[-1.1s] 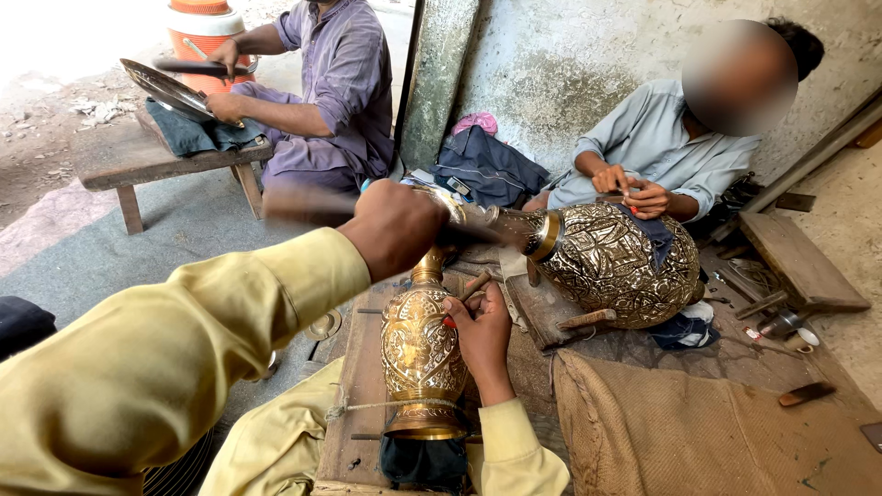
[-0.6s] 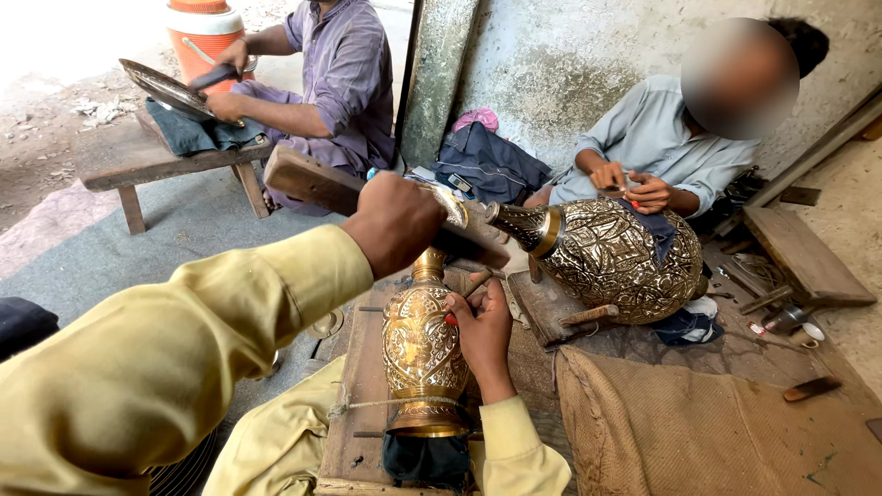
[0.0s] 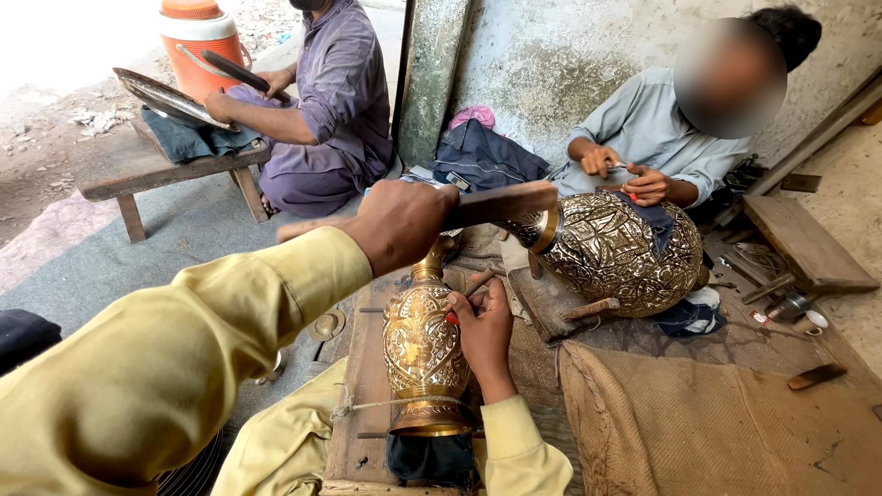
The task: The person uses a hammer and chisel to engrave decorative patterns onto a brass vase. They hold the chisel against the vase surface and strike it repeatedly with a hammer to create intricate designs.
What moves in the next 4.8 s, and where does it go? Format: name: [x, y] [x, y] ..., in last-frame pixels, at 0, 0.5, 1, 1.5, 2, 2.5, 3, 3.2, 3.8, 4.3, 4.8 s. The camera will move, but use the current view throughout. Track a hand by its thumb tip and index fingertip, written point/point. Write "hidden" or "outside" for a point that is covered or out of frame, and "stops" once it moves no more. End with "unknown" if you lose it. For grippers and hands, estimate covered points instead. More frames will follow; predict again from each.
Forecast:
flat wooden striking stick: [420, 215] [411, 218] [406, 219] [401, 214] [406, 212] [421, 220] [425, 225] [411, 234] [277, 431] hidden hidden
small engraving chisel: [471, 288] [470, 290] [473, 289] [474, 290] [477, 289] [478, 290] [478, 290] [476, 289] [510, 365] [496, 377] [512, 371]
left hand: [439, 232]/[431, 224] [445, 238]/[435, 226] [446, 242]/[438, 228] [438, 229]/[436, 227] [440, 235]/[436, 230] [442, 232]/[440, 232] [441, 232]/[443, 229] [423, 236]/[426, 234] [274, 455]/[280, 412] [407, 439]/[435, 401] [354, 473]/[353, 422]
right hand: [450, 294]/[467, 282] [449, 297]/[466, 288] [451, 295]/[467, 287] [455, 297]/[471, 281] [455, 296]/[470, 286] [454, 296]/[470, 290] [456, 295]/[470, 288] [454, 297]/[468, 288] [489, 363]/[498, 357] [486, 370]/[491, 368] [497, 369]/[500, 359]

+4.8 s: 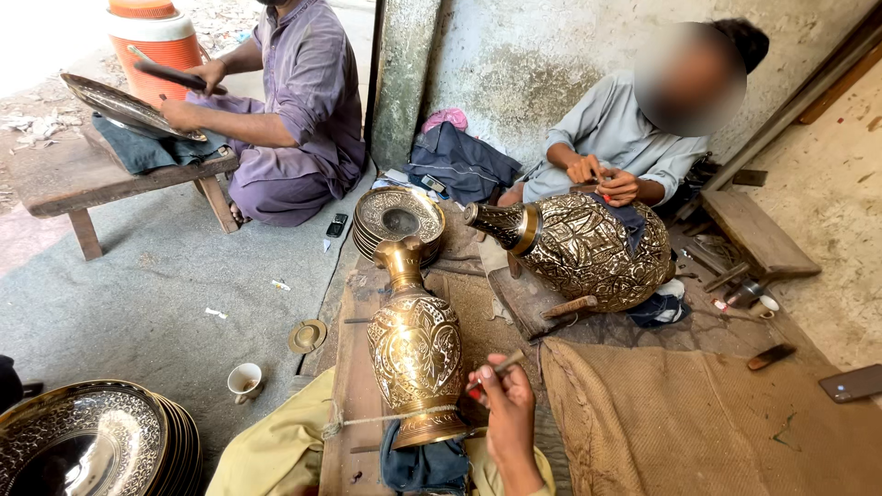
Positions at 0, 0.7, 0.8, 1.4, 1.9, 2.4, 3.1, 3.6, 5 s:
flat wooden striking stick: hidden [250, 398] [253, 382] [385, 266] [383, 275] [390, 279] [424, 260] [394, 269] [396, 279]
small engraving chisel: [496, 371] [446, 317] [445, 316] [446, 315] [448, 317] stops
left hand: [340, 481]/[337, 430] [264, 444]/[237, 397] [281, 408]/[254, 357] [386, 270]/[405, 258] [387, 266]/[406, 253] [406, 266]/[411, 265] [406, 273]/[420, 255] [366, 295]/[391, 234] [397, 278]/[408, 265]
right hand: [482, 370]/[484, 359] [430, 327]/[442, 301] [430, 327]/[442, 298] [430, 326]/[441, 304] [432, 325]/[445, 306] [433, 326]/[447, 310] [434, 329]/[449, 322] [438, 330]/[450, 305] [430, 332]/[444, 319]

